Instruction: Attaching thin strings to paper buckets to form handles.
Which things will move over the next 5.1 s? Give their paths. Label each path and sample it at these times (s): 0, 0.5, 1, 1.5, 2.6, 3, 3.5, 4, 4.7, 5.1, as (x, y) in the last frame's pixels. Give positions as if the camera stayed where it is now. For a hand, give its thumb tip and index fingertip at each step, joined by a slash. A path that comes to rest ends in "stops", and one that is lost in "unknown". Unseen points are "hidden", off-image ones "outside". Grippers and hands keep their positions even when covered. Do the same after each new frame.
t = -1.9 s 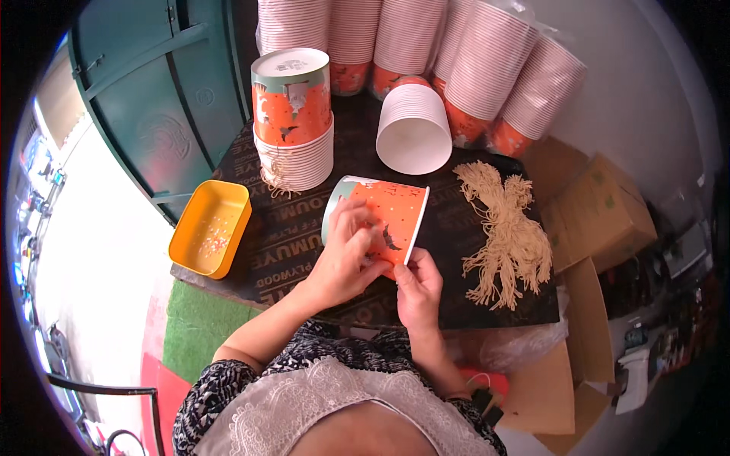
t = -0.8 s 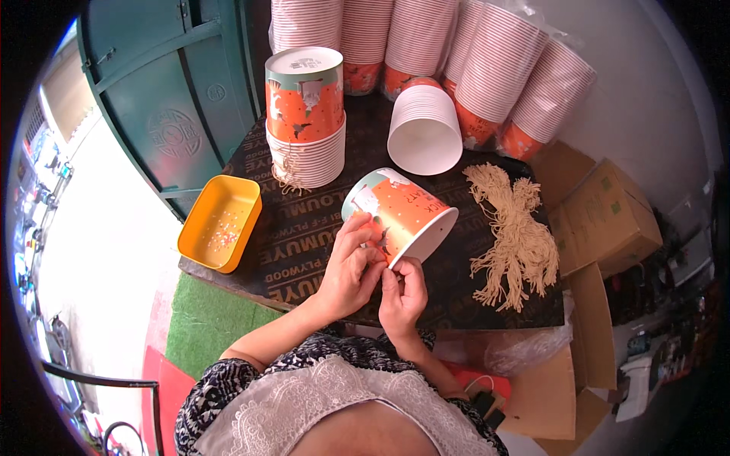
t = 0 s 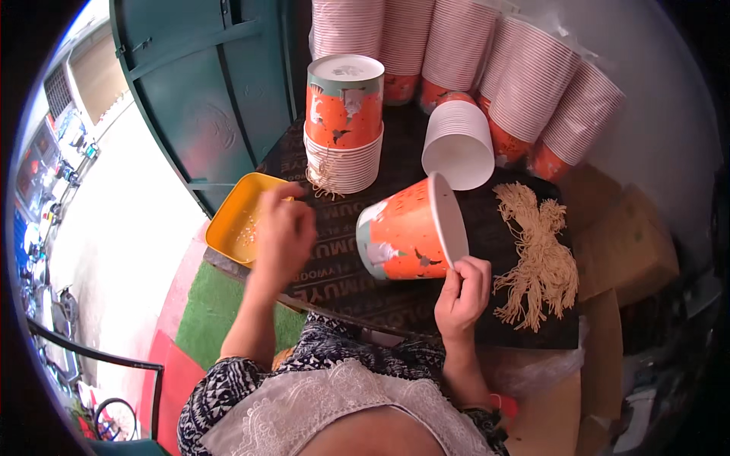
orange printed paper bucket: (414, 231) (425, 229) (419, 217) stops
thin beige string: hidden hidden hidden hidden (476, 285) (469, 283) (460, 302) stops
left hand: (305, 216)/(303, 210) (242, 206)/(241, 205) (310, 225)/(314, 224) (328, 244)/(332, 241) (377, 269)/(385, 258) (412, 298)/(410, 290) (408, 301)/(401, 297) (408, 272)/(394, 295) (413, 280)/(396, 298) (407, 290)/(399, 292)
right hand: (451, 266)/(456, 264) (405, 275)/(415, 261) (512, 281)/(514, 281) (505, 272)/(504, 271) (445, 284)/(445, 283) (442, 282)/(442, 281) (414, 298)/(412, 298) (421, 294)/(421, 298) (420, 295)/(423, 298) (413, 298)/(418, 295)

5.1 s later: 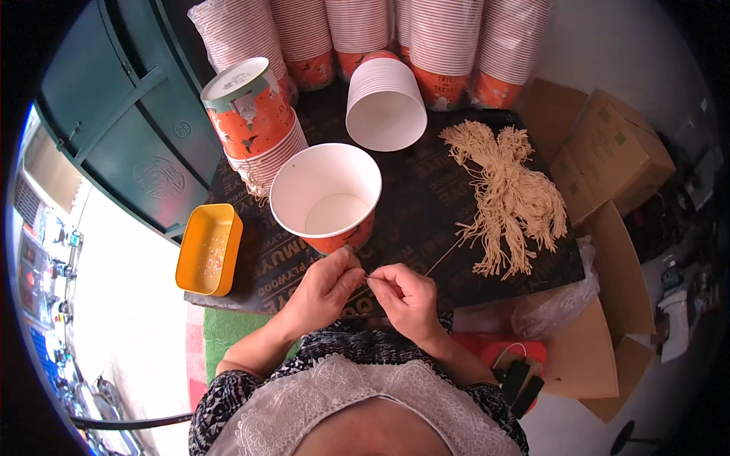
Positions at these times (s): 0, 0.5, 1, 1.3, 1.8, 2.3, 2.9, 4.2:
thin beige string: (428, 272) (438, 257) (439, 254) (437, 256) (431, 260) (433, 248) (426, 226) (422, 224)
left hand: (362, 274)/(355, 278) (328, 262)/(326, 263) (295, 238)/(295, 240) (302, 229)/(301, 223) (355, 218)/(369, 207) (356, 219)/(355, 221) (376, 221)/(375, 219) (377, 211)/(370, 209)
right hand: (371, 281)/(376, 276) (384, 251)/(386, 257) (379, 232)/(386, 236) (377, 229)/(383, 233) (372, 223)/(376, 224) (375, 235)/(376, 236) (397, 211)/(391, 210) (387, 217)/(390, 214)

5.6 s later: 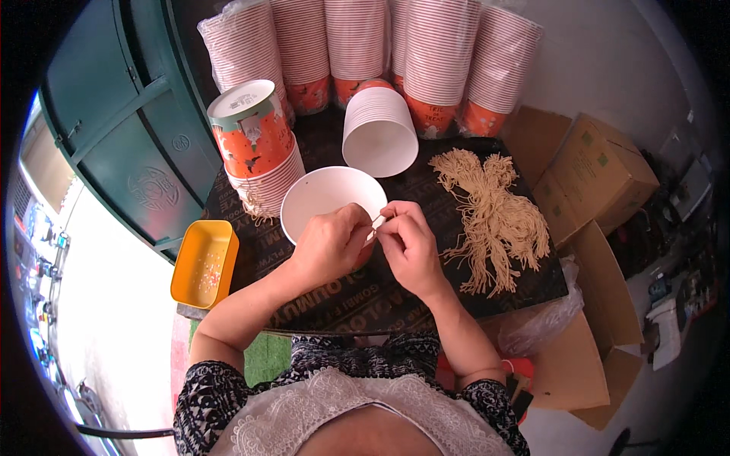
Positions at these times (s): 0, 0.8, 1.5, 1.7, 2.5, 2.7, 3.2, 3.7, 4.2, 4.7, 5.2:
orange printed paper bucket: (334, 217) (334, 217) (334, 217) (334, 217) (334, 217) (334, 217) (334, 217) (334, 217) (334, 217) (345, 216) (354, 222)
thin beige string: (413, 239) (410, 250) (407, 247) (407, 246) (405, 253) (405, 253) (405, 251) (405, 251) (408, 271) (401, 275) (450, 239)
left hand: (367, 231)/(361, 226) (360, 232)/(357, 228) (368, 245)/(368, 238) (367, 242)/(367, 236) (369, 233)/(370, 228) (366, 230)/(366, 226) (366, 232)/(366, 226) (365, 243)/(365, 239) (361, 240)/(355, 240) (349, 233)/(347, 229) (305, 248)/(308, 241)
right hand: (380, 235)/(384, 230) (386, 240)/(387, 238) (377, 234)/(380, 234) (380, 233)/(383, 230) (375, 242)/(376, 238) (379, 241)/(376, 239) (376, 242)/(372, 243) (378, 241)/(371, 242) (407, 272)/(410, 264) (403, 275)/(404, 271) (450, 237)/(446, 244)

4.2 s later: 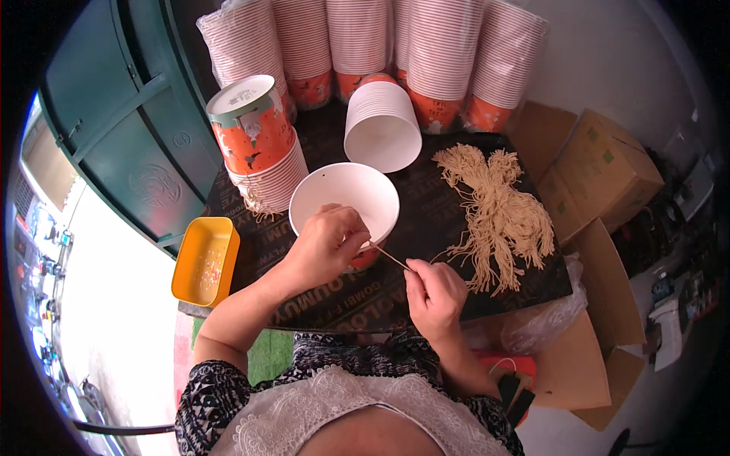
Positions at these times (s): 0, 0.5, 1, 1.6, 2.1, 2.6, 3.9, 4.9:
orange printed paper bucket: (344, 214) (346, 214) (356, 219) (337, 212) (325, 221) (325, 221) (325, 221) (336, 231)
thin beige string: (411, 269) (403, 273) (454, 237) (413, 208) (405, 218) (382, 222) (389, 217) (384, 214)
left hand: (362, 238)/(357, 237) (351, 230)/(349, 227) (306, 246)/(309, 238) (378, 239)/(394, 205) (370, 292)/(370, 294) (347, 300)/(345, 297) (353, 283)/(339, 269) (362, 268)/(363, 266)
right hand: (410, 270)/(412, 262) (405, 273)/(407, 269) (453, 235)/(449, 242) (438, 224)/(426, 240) (425, 241)/(414, 240) (376, 301)/(376, 296) (381, 277)/(386, 281) (376, 268)/(379, 271)

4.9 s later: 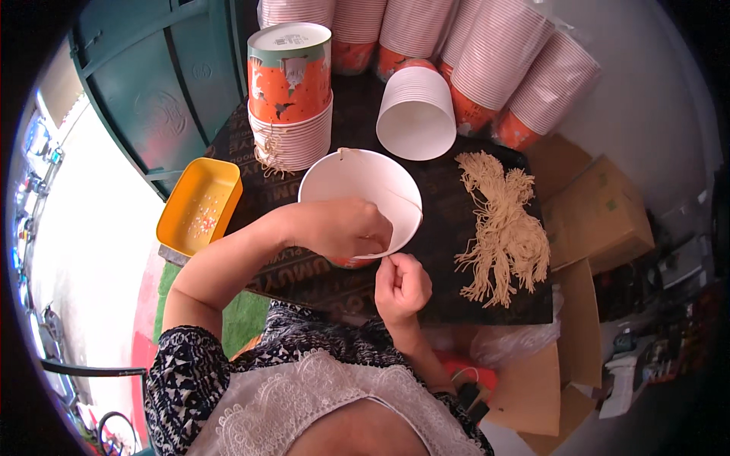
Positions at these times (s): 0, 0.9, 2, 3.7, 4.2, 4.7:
thin beige string: (409, 202) (415, 213) (421, 196) (416, 195) (412, 210) (412, 217)
left hand: (376, 252)/(375, 250) (389, 249)/(390, 248) (396, 247)/(394, 241) (401, 232)/(395, 220) (391, 217)/(389, 214) (389, 224)/(385, 219)
right hand: (386, 254)/(390, 258) (425, 248)/(424, 238) (411, 238)/(414, 232) (407, 232)/(411, 227) (409, 247)/(414, 246) (418, 237)/(420, 238)

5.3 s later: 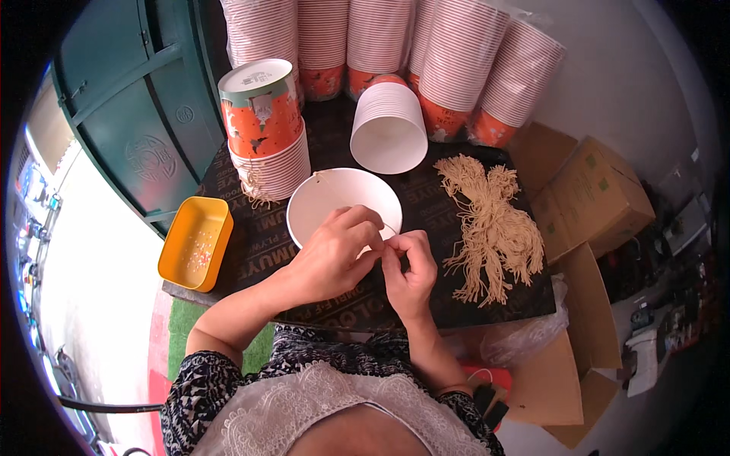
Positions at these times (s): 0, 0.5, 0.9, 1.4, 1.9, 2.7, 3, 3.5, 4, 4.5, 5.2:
orange printed paper bucket: (344, 220) (344, 220) (344, 220) (344, 220) (344, 220) (344, 220) (347, 221) (334, 188) (167, 157) (193, 58) (250, 74)
thin beige string: (389, 228) (389, 226) (390, 228) (388, 228) (402, 230) (396, 243) (372, 232) (384, 245) (291, 179) (209, 120) hidden
left hand: (376, 253)/(374, 249) (375, 248)/(370, 242) (372, 244)/(373, 238) (370, 256)/(374, 248) (366, 252)/(366, 249) (360, 250)/(358, 243) (315, 218)/(303, 195) (299, 245)/(290, 228) (140, 192)/(139, 189) (160, 49)/(161, 43) (233, 52)/(232, 48)
right hand: (387, 246)/(391, 245) (387, 247)/(392, 245) (386, 250)/(389, 247) (382, 251)/(384, 250) (391, 257)/(399, 249) (384, 274)/(392, 271) (375, 265)/(379, 246) (370, 242)/(371, 237) (386, 259)/(380, 241) (421, 268)/(407, 270) (417, 273)/(405, 276)

